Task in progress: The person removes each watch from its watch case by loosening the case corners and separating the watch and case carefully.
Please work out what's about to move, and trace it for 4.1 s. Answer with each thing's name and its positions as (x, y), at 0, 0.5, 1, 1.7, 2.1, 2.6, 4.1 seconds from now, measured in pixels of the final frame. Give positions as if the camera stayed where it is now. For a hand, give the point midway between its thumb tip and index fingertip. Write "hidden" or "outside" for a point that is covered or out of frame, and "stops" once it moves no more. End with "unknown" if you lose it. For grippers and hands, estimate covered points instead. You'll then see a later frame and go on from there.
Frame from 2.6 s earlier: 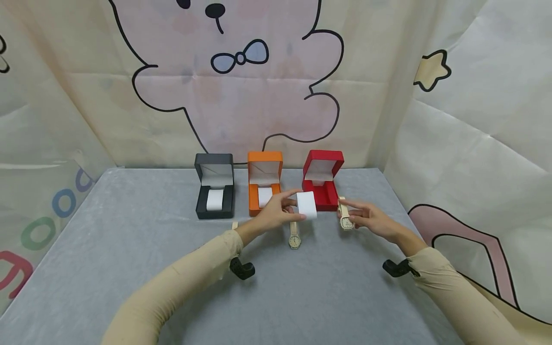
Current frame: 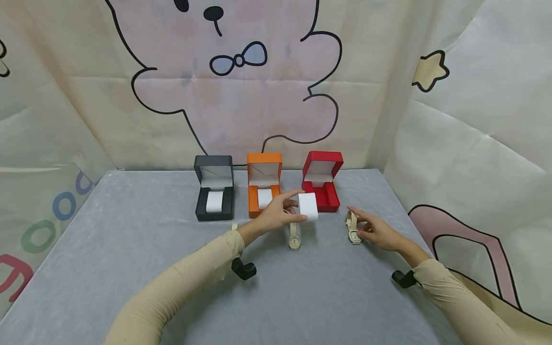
white watch cushion: (309, 206) (310, 206) (311, 206) (313, 205) (315, 203) (317, 202) (324, 190)
left hand: (310, 205) (311, 205) (311, 204) (313, 202) (316, 201) (318, 199) (326, 188)
right hand: (357, 222) (357, 222) (357, 221) (359, 217) (359, 216) (358, 213) (360, 208)

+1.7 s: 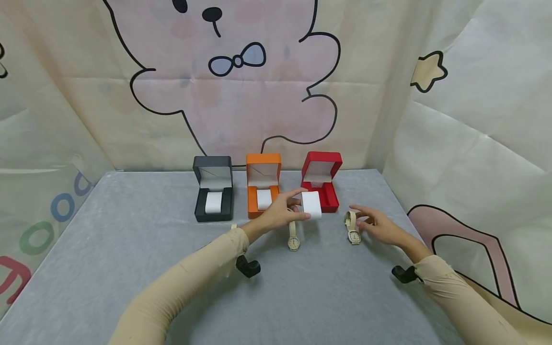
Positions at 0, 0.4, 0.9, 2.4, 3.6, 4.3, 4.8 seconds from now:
white watch cushion: (312, 205) (314, 203) (316, 202) (323, 191) stops
left hand: (312, 203) (315, 201) (317, 200) (325, 188) stops

